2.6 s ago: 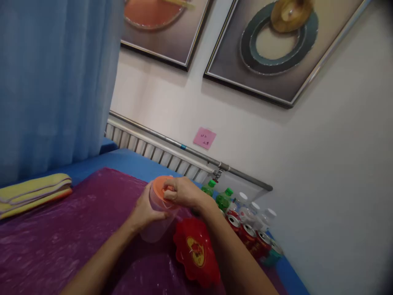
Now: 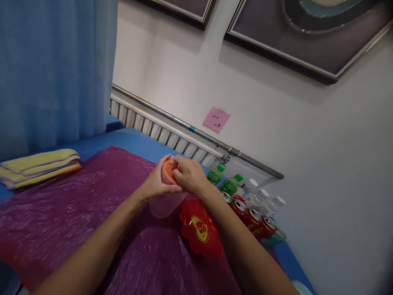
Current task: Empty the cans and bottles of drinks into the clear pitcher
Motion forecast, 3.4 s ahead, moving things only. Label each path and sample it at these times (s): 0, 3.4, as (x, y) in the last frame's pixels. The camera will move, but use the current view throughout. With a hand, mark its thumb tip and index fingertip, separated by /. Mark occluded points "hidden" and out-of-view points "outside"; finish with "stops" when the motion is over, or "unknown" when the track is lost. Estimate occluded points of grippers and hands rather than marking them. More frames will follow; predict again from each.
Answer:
orange pitcher lid: (170, 171) (274, 277)
left hand: (183, 188)/(169, 154) (150, 168)/(150, 162)
right hand: (178, 170)/(173, 169) (217, 200)/(224, 190)

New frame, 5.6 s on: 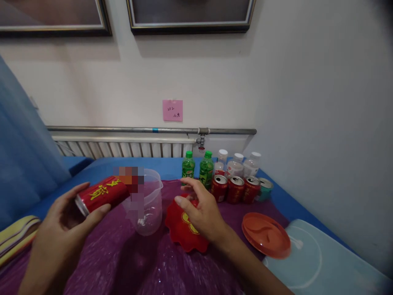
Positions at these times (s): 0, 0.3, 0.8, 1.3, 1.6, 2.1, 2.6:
red drink can: (106, 193) (114, 187) (134, 182) (141, 186) stops
left hand: (106, 200)/(83, 182) (113, 188)/(88, 170) (141, 177)/(119, 163) (151, 182)/(132, 167) stops
right hand: (178, 197)/(178, 180) (178, 199)/(177, 182) (182, 196)/(180, 184) (178, 200)/(174, 189) (178, 201)/(173, 191) (177, 203)/(173, 194) (177, 205)/(171, 196)

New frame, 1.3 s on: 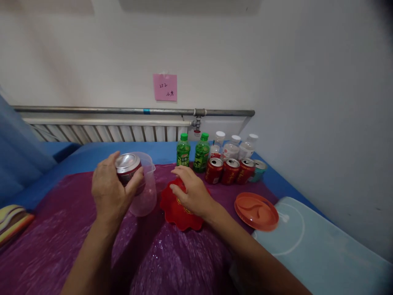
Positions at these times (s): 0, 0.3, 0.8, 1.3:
right hand: (173, 184)/(168, 173) (172, 185)/(167, 175) (171, 187)/(167, 178) (172, 188)/(165, 180)

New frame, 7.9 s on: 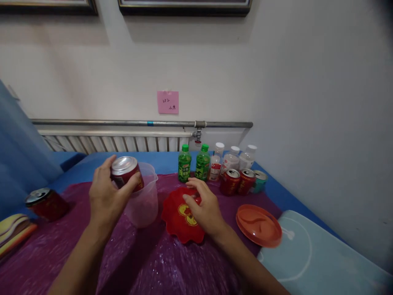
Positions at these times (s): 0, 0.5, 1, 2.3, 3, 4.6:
red drink can: (128, 175) (131, 177) (131, 177) (131, 177) (130, 177) (94, 235)
left hand: (136, 171)/(115, 154) (142, 175)/(123, 157) (142, 176)/(122, 158) (142, 176)/(121, 158) (143, 176)/(120, 158) (85, 239)/(71, 240)
right hand: (187, 194)/(184, 186) (187, 196)/(183, 188) (186, 198)/(182, 190) (185, 200)/(180, 193) (184, 201)/(180, 193) (180, 204)/(177, 198)

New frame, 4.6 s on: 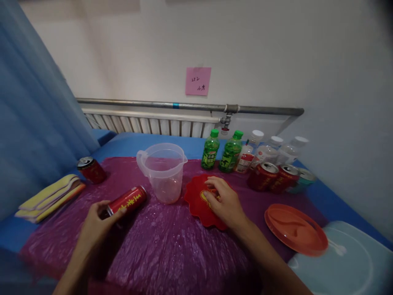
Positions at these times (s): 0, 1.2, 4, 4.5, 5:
red drink can: (127, 202) (86, 177) (110, 174) stops
red drink can: (262, 177) (262, 177) (250, 172) (169, 207) (133, 153)
left hand: (121, 204)/(109, 202) (116, 183)/(109, 183) unknown
right hand: (206, 190)/(202, 184) (202, 193)/(199, 190) (249, 176)/(257, 182) (195, 209)/(198, 192) (205, 197)/(204, 186)

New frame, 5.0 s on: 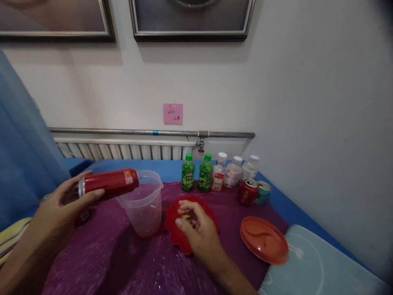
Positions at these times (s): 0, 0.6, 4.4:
red drink can: (109, 184) (137, 183) (139, 186)
left hand: (100, 182)/(91, 170) (140, 178)/(127, 164) (144, 184)/(137, 170)

